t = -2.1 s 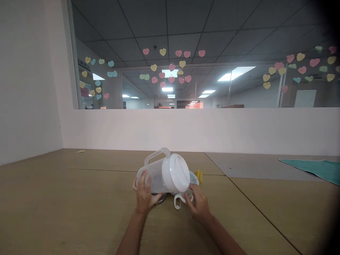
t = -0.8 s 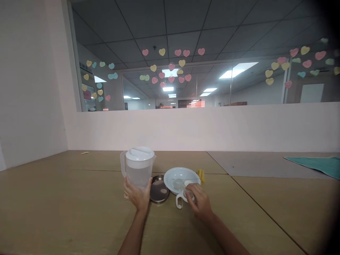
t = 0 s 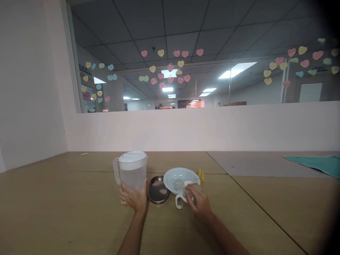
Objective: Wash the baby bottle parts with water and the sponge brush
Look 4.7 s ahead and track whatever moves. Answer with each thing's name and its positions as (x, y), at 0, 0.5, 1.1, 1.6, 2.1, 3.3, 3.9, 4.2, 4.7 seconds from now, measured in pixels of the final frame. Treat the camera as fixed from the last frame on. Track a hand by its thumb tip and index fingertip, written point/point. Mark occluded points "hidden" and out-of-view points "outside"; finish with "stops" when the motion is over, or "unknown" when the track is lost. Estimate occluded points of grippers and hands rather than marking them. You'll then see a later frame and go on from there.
yellow sponge brush with green handle: (201, 177) (201, 177) (201, 177) (202, 179) (202, 179) (184, 172) (180, 182) stops
clear nipple with weighted straw: hidden hidden hidden (181, 185) (172, 183) (169, 181) (165, 177) stops
left hand: (144, 178)/(121, 181) (152, 180)/(138, 175) (177, 186)/(180, 179) (179, 190)/(184, 184) (176, 180)/(179, 180) (171, 181)/(173, 182) (166, 180)/(169, 179) stops
right hand: (187, 193)/(185, 192) (192, 190)/(188, 186) (201, 183)/(201, 185) (192, 189)/(197, 192) (196, 190)/(196, 186) (196, 179)/(196, 187) (191, 182)/(193, 188) stops

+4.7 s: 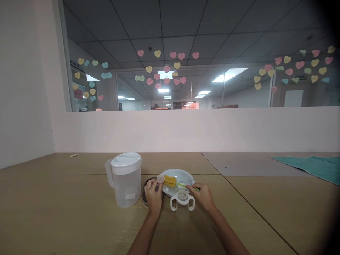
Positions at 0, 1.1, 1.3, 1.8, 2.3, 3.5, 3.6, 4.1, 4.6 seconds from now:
yellow sponge brush with green handle: (177, 184) (178, 182) (178, 181) (178, 182) (177, 184) (178, 182) (180, 181) (184, 178) (188, 180)
clear nipple with weighted straw: (160, 179) (141, 180) (150, 180) (148, 181) (146, 180) (154, 187) (155, 186) (154, 183) (151, 183)
left hand: (161, 181)/(161, 182) (145, 176)/(143, 183) (150, 179)/(148, 185) (152, 179)/(149, 187) (154, 178)/(153, 182) (154, 187)/(153, 182) (155, 187)/(154, 182) (152, 185)/(152, 182) (156, 186)/(157, 185)
right hand: (187, 185)/(189, 191) (189, 183)/(189, 189) (189, 183)/(190, 190) (189, 183)/(189, 190) (187, 184)/(189, 193) (189, 182)/(191, 190) (190, 182)/(191, 189) (195, 180)/(194, 185) (195, 180)/(196, 186)

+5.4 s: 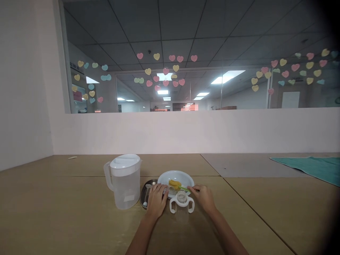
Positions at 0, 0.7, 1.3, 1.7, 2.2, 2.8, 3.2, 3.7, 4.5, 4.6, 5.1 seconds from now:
yellow sponge brush with green handle: (180, 187) (181, 187) (180, 184) (179, 182) (178, 182) (179, 181) (179, 179) (179, 179) (178, 185) (177, 186) (175, 190)
clear dome bottle cap: (169, 190) (167, 189) (166, 190) (162, 188) (159, 187) (169, 188) (165, 185) (162, 185) (166, 185) (166, 186) (164, 188)
left hand: (167, 190)/(169, 188) (169, 190)/(168, 183) (168, 189)/(170, 183) (164, 188)/(166, 183) (158, 186)/(162, 185) (171, 191)/(169, 180) (166, 188)/(165, 178) (161, 187)/(161, 177) (167, 190)/(167, 180) (167, 191)/(165, 180) (164, 189)/(163, 181)
right hand: (188, 185)/(189, 192) (190, 184)/(193, 194) (190, 183)/(193, 193) (191, 182)/(195, 193) (190, 182)/(194, 192) (191, 181)/(194, 191) (193, 180)/(196, 191) (194, 180)/(196, 190) (191, 183)/(195, 193) (190, 184)/(195, 194) (188, 186)/(191, 195)

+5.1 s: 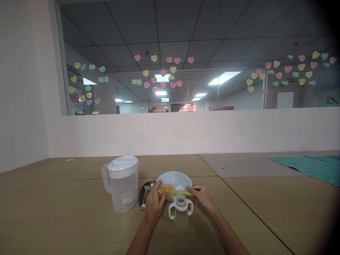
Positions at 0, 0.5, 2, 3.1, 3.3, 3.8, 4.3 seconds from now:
yellow sponge brush with green handle: (173, 191) (178, 181) (181, 180) (179, 188) (180, 187) (185, 184) (185, 184)
clear dome bottle cap: (163, 190) (156, 184) (151, 187) stops
left hand: (163, 191)/(161, 182) (157, 188)/(158, 179) (151, 194)/(153, 191) (169, 190)/(169, 196) (170, 191)/(169, 194) (179, 189)/(177, 187) (177, 186)/(175, 186)
right hand: (186, 187)/(190, 195) (191, 181)/(196, 192) (192, 181)/(193, 190) (187, 184)/(190, 195) (188, 183)/(191, 194) (195, 182)/(196, 190) (195, 182)/(196, 189)

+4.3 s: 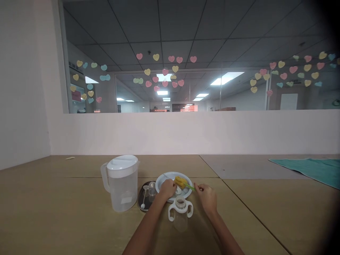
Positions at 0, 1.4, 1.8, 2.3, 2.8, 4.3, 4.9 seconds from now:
yellow sponge brush with green handle: (185, 185) (185, 186) (183, 182) (178, 182) (177, 183) (176, 188) (176, 187)
small clear silicone nipple: (175, 186) (173, 183) (171, 185) (166, 187) (165, 188) (163, 187) (160, 185)
left hand: (177, 186)/(175, 186) (171, 194)/(174, 179) (167, 190)/(173, 179) (168, 190)/(172, 185) (166, 189)/(170, 188) (163, 189)/(166, 187) (158, 189)/(162, 183)

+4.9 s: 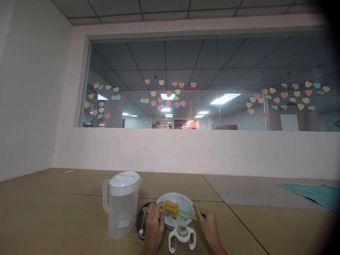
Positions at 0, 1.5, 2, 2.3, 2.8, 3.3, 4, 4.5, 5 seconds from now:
yellow sponge brush with green handle: (178, 210) (181, 212) (188, 210) (184, 216) (183, 213) (182, 212) (181, 213) (187, 206) (187, 205)
small clear silicone nipple: (161, 207) (152, 209) (153, 206) hidden hidden hidden hidden hidden hidden
white bottle collar ring: (174, 217) (174, 217) (174, 217) (174, 217) (172, 216) (168, 207) (164, 206) (155, 210) (156, 210)
left hand: (160, 212)/(164, 205) (153, 209)/(153, 203) (155, 213)/(158, 210) (169, 217)/(170, 220) (173, 220)/(172, 220) (164, 211)/(166, 210) (165, 211)/(163, 207) (158, 208)/(157, 209) (158, 209)/(157, 205)
right hand: (194, 206)/(201, 221) (198, 206)/(203, 223) (200, 207)/(202, 220) (193, 211)/(198, 222) (196, 208)/(202, 221) (199, 203)/(206, 221) (199, 203)/(202, 221) (204, 203)/(208, 220) (204, 203)/(209, 219)

